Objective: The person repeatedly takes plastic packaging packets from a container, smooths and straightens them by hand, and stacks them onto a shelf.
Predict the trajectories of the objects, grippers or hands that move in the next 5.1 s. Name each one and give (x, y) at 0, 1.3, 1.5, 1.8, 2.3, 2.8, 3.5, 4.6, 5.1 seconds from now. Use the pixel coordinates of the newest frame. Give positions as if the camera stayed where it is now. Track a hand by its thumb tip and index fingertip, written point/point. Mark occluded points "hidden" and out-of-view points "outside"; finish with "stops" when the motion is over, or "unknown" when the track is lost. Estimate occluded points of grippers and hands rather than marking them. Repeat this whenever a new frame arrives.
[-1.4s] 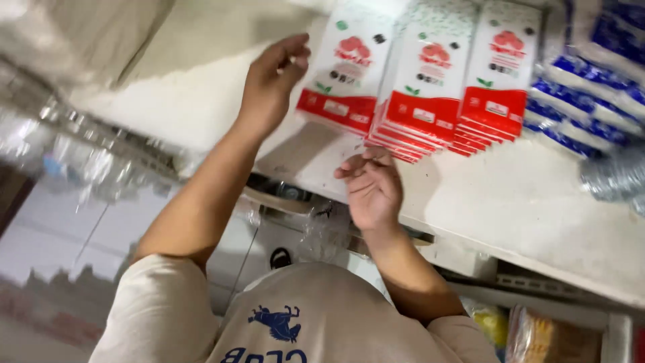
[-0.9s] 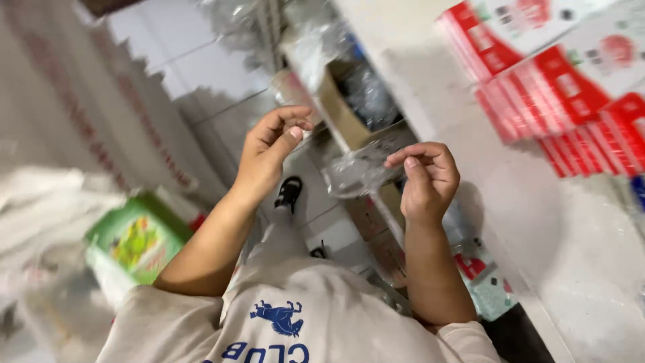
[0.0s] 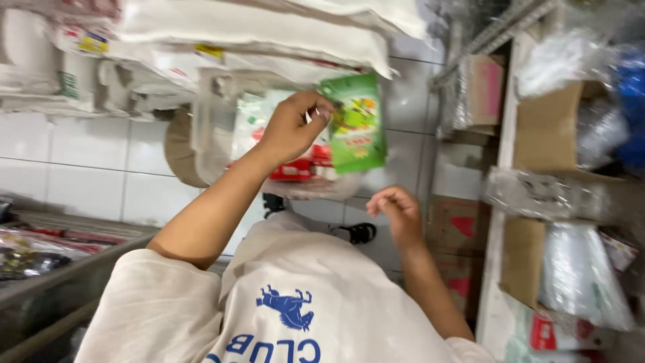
white and red TOMAT packet: (290, 131) (248, 116) (205, 86) (207, 70) (349, 156) (460, 212) outside outside outside
left hand: (324, 116)/(327, 112) (208, 78)/(213, 71) (45, 22)/outside (43, 7)/outside (302, 101)/(380, 120) (484, 183)/(533, 205) outside outside outside
right hand: (381, 198)/(375, 199) (278, 153)/(280, 141) (260, 148)/(260, 129) (231, 154)/(263, 117) (289, 171)/(329, 115) (505, 209)/(590, 178) outside outside outside

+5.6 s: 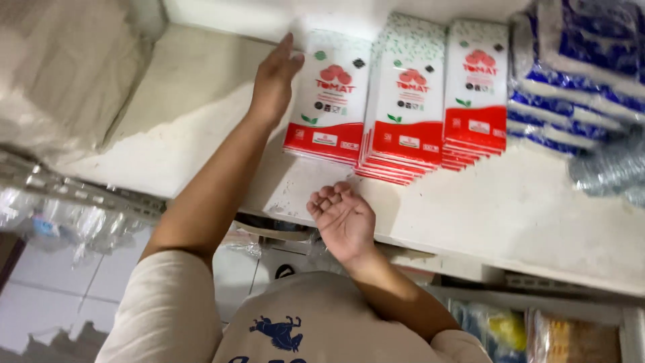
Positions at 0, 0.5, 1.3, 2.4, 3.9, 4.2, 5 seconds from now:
white and red TOMAT packet: (332, 95) (325, 66) stops
left hand: (298, 56)/(290, 34) (209, 240)/(210, 213) outside outside outside outside outside
right hand: (347, 190)/(341, 188) (312, 235)/(301, 235) outside outside outside outside outside

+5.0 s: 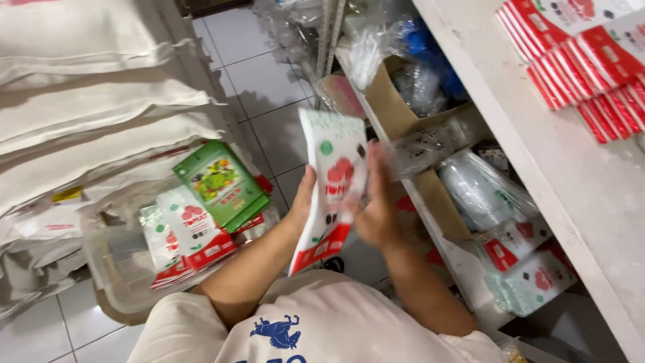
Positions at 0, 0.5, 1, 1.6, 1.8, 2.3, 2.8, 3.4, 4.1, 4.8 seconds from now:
white and red TOMAT packet: (334, 189) (538, 175) (594, 156) (611, 45) (541, 49) (534, 34) (528, 30) outside stops
left hand: (308, 168)/(355, 165) (493, 278)/(525, 236) (574, 208)/(583, 128) (519, 101)/(595, 50) (524, 30)/(547, 15) (520, 9)/(527, 2) outside (468, 22)/(474, 22) (258, 150)/(266, 152) (121, 178)/(123, 182)
right hand: (343, 196)/(372, 147) (587, 209)/(530, 140) (628, 188)/(587, 118) (584, 111)/(574, 72) (508, 99)/(521, 81) (525, 84)/(517, 74) (513, 90)/(519, 84) (561, 127)/(561, 115) (370, 161)/(363, 151) (208, 202)/(207, 202)

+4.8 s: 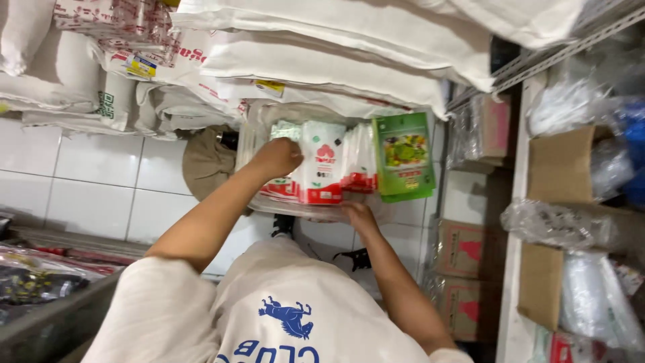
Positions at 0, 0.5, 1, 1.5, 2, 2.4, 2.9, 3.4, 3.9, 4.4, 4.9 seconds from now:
white and red TOMAT packet: (324, 163) (316, 160) (291, 154) (296, 130) (424, 197) (546, 274) outside outside outside outside outside
left hand: (300, 158)/(295, 158) (313, 136)/(312, 120) (276, 124)/(273, 117) (211, 95)/(329, 77) (373, 144)/(430, 171) (499, 222)/(540, 233) outside outside outside outside outside
right hand: (343, 207)/(338, 203) (318, 184)/(327, 181) (312, 185)/(309, 179) (328, 204)/(366, 177) (358, 242)/(390, 183) (485, 259)/(540, 222) outside outside outside outside outside

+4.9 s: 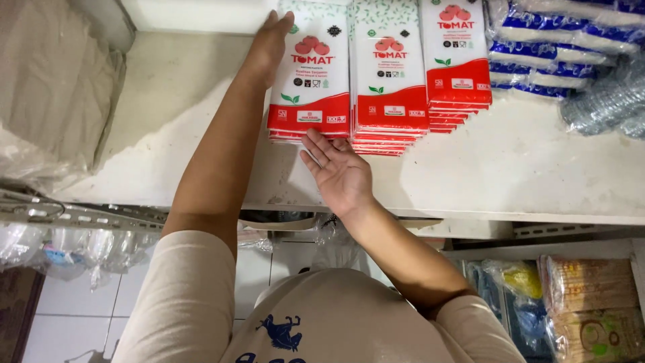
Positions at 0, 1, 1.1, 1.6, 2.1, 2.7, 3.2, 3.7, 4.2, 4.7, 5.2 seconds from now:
white and red TOMAT packet: (311, 69) outside stops
white and red TOMAT packet: outside outside outside outside outside outside outside outside (221, 360) (305, 275) (371, 115)
left hand: (290, 20)/(278, 16) (230, 310)/(223, 276) (228, 332)/(221, 298) outside outside outside outside outside outside/(222, 311) (281, 268)/(309, 219) (440, 218)/(402, 152)
right hand: (335, 150)/(337, 145) (372, 254)/(355, 236) (356, 270)/(338, 251) outside/(253, 361) outside outside outside outside (232, 347)/(211, 301) (310, 295)/(281, 252) (360, 114)/(314, 150)

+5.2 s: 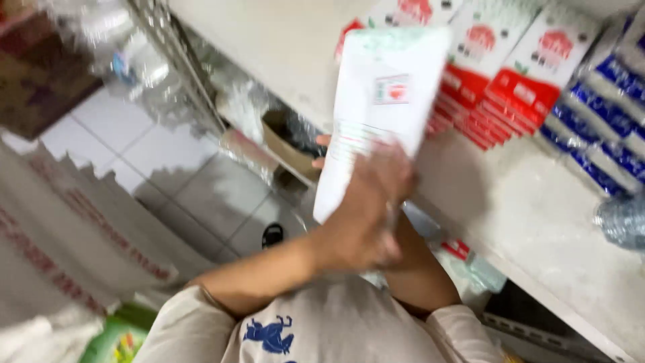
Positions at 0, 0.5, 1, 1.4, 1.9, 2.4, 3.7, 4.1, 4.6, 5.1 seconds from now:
white and red TOMAT packet: (378, 123) (395, 86) (351, 45) (389, 24) (383, 22) outside hidden hidden hidden hidden
white and red TOMAT packet: (135, 302) (135, 302) (135, 302) (135, 302) (135, 302) (135, 302) (135, 302) (135, 302) (132, 295) outside
left hand: (396, 240)/(390, 167) (404, 135)/(409, 54) outside/(355, 9) outside (366, 15)/(354, 5) (254, 96)/(262, 77) outside (44, 310)/(48, 303) (58, 290)/(58, 285) outside
right hand: (370, 124)/(316, 143) (438, 106)/(403, 61) (353, 99)/(393, 65) (393, 99)/(385, 92) (375, 105)/(369, 101) (349, 125)/(344, 120) (98, 327)/(97, 330) (109, 330)/(113, 312) (75, 328)/(97, 303) outside

